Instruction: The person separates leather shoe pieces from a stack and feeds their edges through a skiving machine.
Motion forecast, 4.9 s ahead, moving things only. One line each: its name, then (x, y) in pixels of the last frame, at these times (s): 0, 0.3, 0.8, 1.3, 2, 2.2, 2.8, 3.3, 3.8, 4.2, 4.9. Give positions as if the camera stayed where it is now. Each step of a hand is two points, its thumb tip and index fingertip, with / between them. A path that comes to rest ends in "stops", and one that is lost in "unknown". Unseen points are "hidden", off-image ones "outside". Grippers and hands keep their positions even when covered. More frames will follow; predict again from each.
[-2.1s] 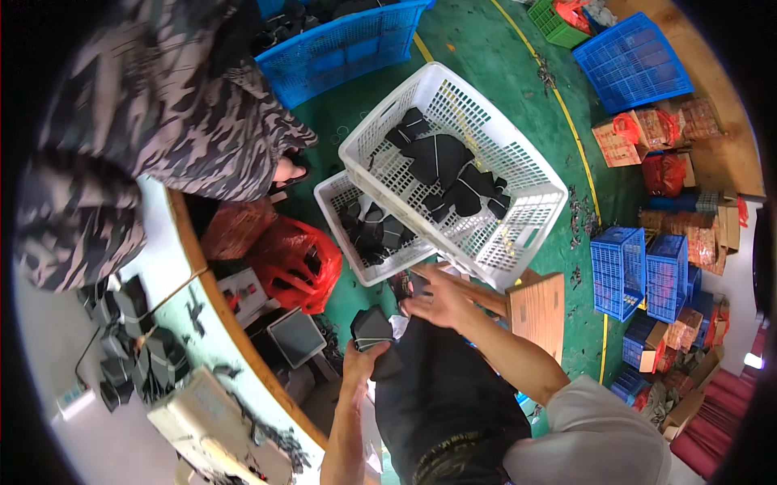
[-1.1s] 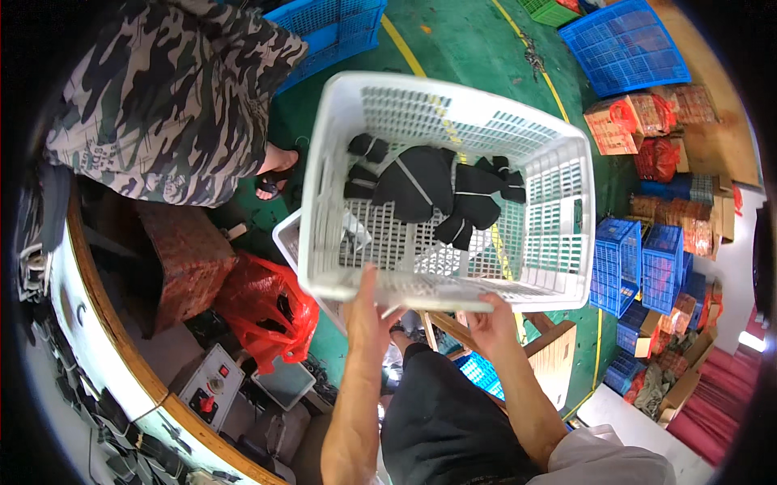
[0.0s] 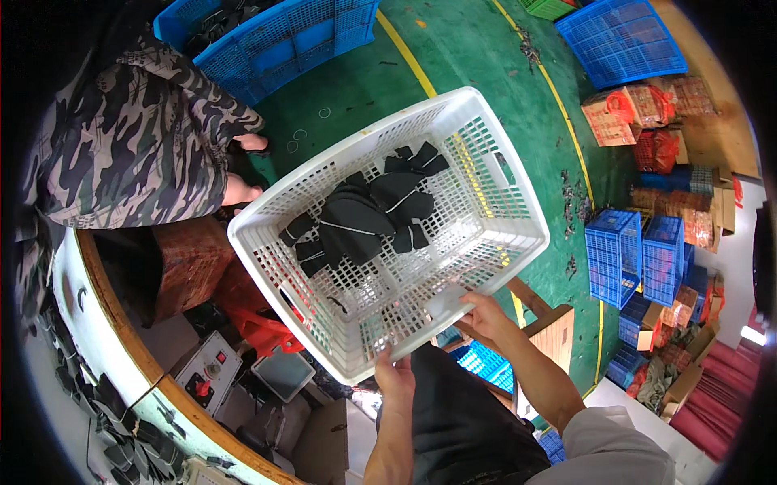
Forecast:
white plastic basket with leather bundles: (388, 234) (367, 248) stops
wooden stool: (546, 339) (546, 339) (532, 356) (503, 368) hidden hidden hidden hidden hidden hidden hidden
stack of black leather shoe pieces: hidden hidden hidden (112, 397) (112, 397) (112, 397) (112, 397) (112, 397) (118, 388) outside outside
left hand: (384, 345)/(386, 340) (382, 375)/(382, 368) (311, 479)/outside (331, 466)/(303, 471) (336, 460)/(306, 465) (328, 468)/(301, 476) (409, 476)/(405, 472) (431, 465)/(428, 459) outside outside outside
right hand: (461, 297)/(455, 289) (465, 338)/(468, 306) (492, 340)/(480, 317) (469, 360)/(459, 334) (360, 374)/(363, 350) (379, 359)/(385, 339) (360, 382)/(376, 380) (315, 389)/(314, 379) (126, 385)/(108, 397) outside outside

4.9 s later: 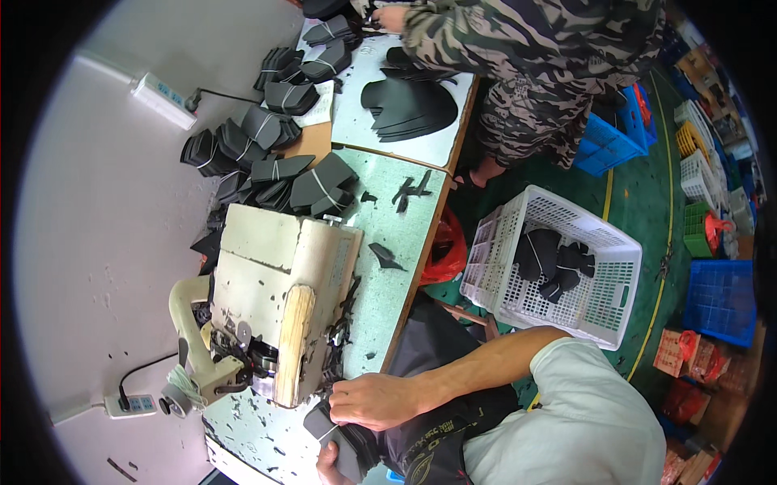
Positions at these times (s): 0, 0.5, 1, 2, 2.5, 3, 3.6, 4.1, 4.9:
stack of black leather shoe pieces: (342, 436) (346, 456) (339, 449) (311, 439) (320, 443) (323, 442) (323, 449) (335, 461) (336, 466)
left hand: (322, 443)/(336, 424) (328, 461)/(341, 435) (320, 451)/(330, 436) (326, 439)/(308, 450) (336, 439)/(324, 452) (328, 443)/(325, 445) (330, 449)/(329, 451) (338, 461)/(340, 462) (335, 469)/(339, 461)
right hand: (345, 425)/(347, 416) (346, 445)/(343, 436) (334, 446)/(338, 437) (373, 297)/(375, 290) (324, 445)/(325, 428) (323, 431)/(313, 423) (321, 455)/(322, 433) (308, 455)/(290, 448) (305, 429)/(292, 424)

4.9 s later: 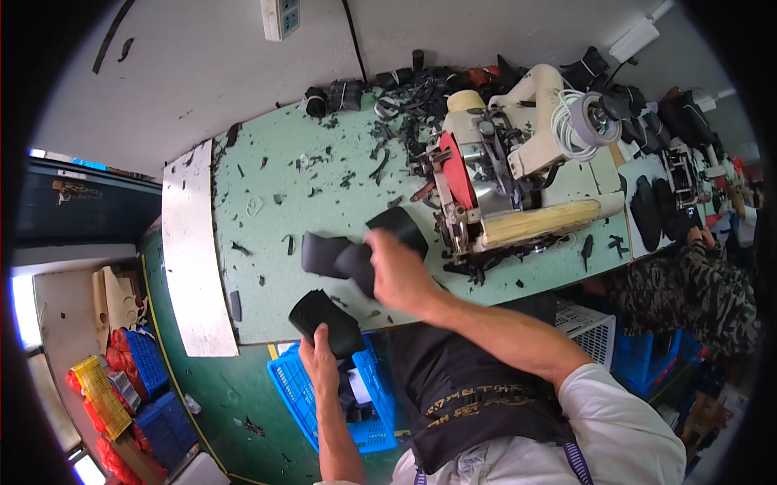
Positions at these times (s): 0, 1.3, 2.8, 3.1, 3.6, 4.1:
stack of black leather shoe pieces: (324, 321) (335, 303) (389, 229) (415, 331) (452, 273) (474, 256)
left hand: (322, 324)/(327, 319) (350, 323)/(339, 311) (345, 300)/(310, 287) (382, 349)/(378, 264) (416, 236)/(430, 194) (468, 215)/(453, 217)
right hand: (376, 261)/(372, 241) (332, 320)/(343, 307) (398, 248)/(401, 207) (415, 329)/(388, 311) (498, 275)/(476, 249) (496, 265)/(486, 246)

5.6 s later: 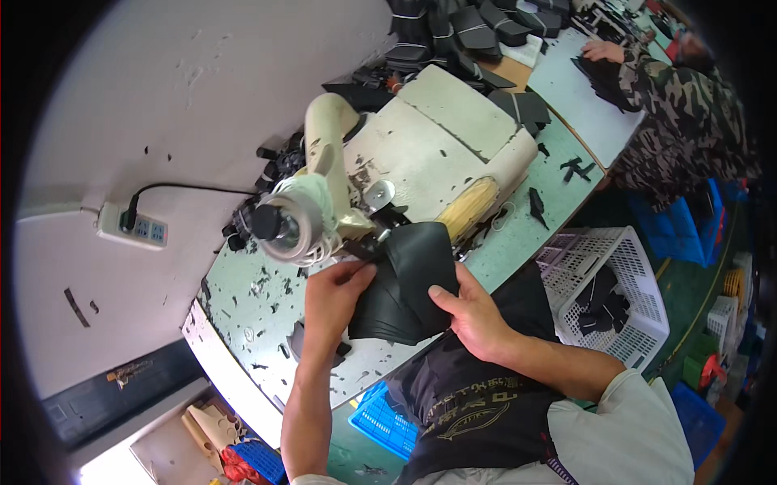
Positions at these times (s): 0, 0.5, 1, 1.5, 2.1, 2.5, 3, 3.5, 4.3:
stack of black leather shoe pieces: (404, 285) (404, 283) (410, 274) (407, 275) (401, 272) (416, 283) (394, 302) (373, 320) (388, 297)
left hand: (368, 271)/(360, 268) (364, 277)/(357, 272) (368, 275)/(364, 270) (368, 273)/(361, 273) (348, 285)/(345, 281) (394, 317)/(378, 293) (420, 420)/(410, 384) (362, 286)/(355, 282) (360, 277)/(352, 268)
right hand: (431, 286)/(423, 261) (435, 284)/(426, 255) (438, 279)/(429, 252) (438, 277)/(431, 248) (426, 284)/(422, 259) (430, 313)/(427, 272) (436, 408)/(418, 387) (381, 321)/(371, 317) (403, 296)/(392, 307)

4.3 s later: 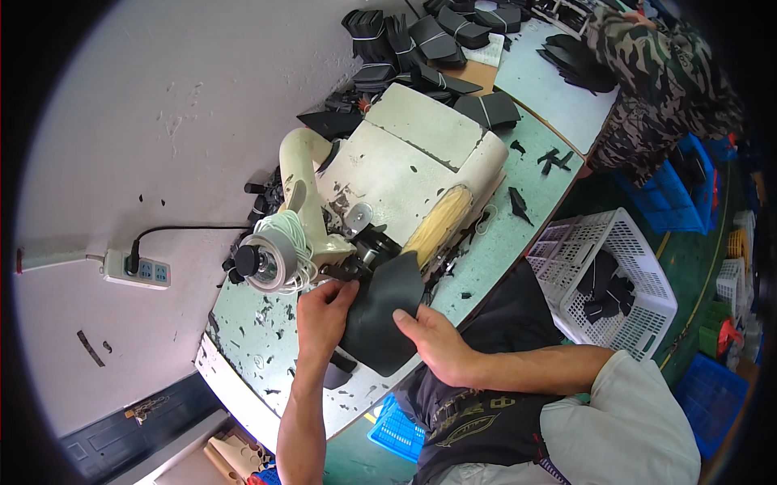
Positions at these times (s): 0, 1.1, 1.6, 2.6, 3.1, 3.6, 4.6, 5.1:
stack of black leather shoe pieces: (382, 313) (391, 302) (391, 311) (399, 295) (401, 300) (402, 299) (357, 333) (361, 328)
left hand: (353, 296)/(346, 289) (355, 300)/(354, 287) (351, 299)/(349, 291) (352, 295)/(350, 287) (353, 304)/(350, 294) (345, 310)/(345, 309) (348, 319)/(350, 312) (357, 313)/(360, 304)
right hand: (395, 310)/(387, 321) (411, 310)/(408, 283) (407, 321)/(403, 288) (417, 314)/(409, 282) (417, 322)/(408, 286) (419, 326)/(407, 297) (416, 261)/(412, 247) (429, 251)/(409, 239)

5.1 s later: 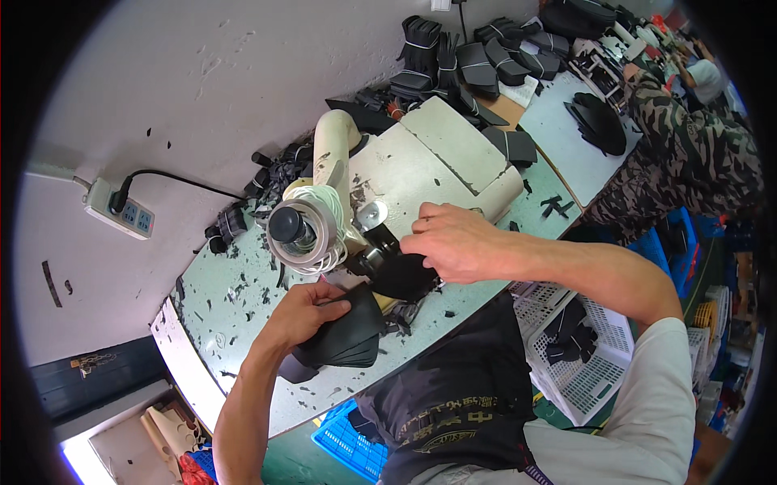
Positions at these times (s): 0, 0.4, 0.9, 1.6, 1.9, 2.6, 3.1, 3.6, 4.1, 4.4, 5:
stack of black leather shoe pieces: (350, 325) (361, 314) (364, 310) (369, 304) (367, 308) (377, 298) (396, 280) (405, 278) (423, 287) (431, 208) (437, 177)
pile of smaller black leather pieces: (297, 367) (297, 367) (297, 367) (297, 367) (297, 367) (297, 367) (297, 367) (297, 367) (297, 367) (297, 367) (294, 346)
left hand: (348, 308)/(350, 301) (359, 297)/(359, 293) (358, 299)/(359, 294) (350, 293)/(349, 285) (344, 300)/(343, 291) (350, 305)/(351, 296) (346, 302)/(346, 298) (343, 296)/(343, 294) (291, 334)/(295, 334) (279, 377)/(277, 383) (288, 347)/(284, 344)
right hand: (433, 263)/(416, 247) (425, 262)/(410, 251) (432, 256)/(411, 253) (431, 259)/(404, 257) (441, 253)/(414, 250) (427, 261)/(400, 255) (442, 257)/(410, 252) (445, 256)/(413, 255) (454, 289)/(424, 281) (461, 231)/(448, 205) (349, 363)/(327, 341)

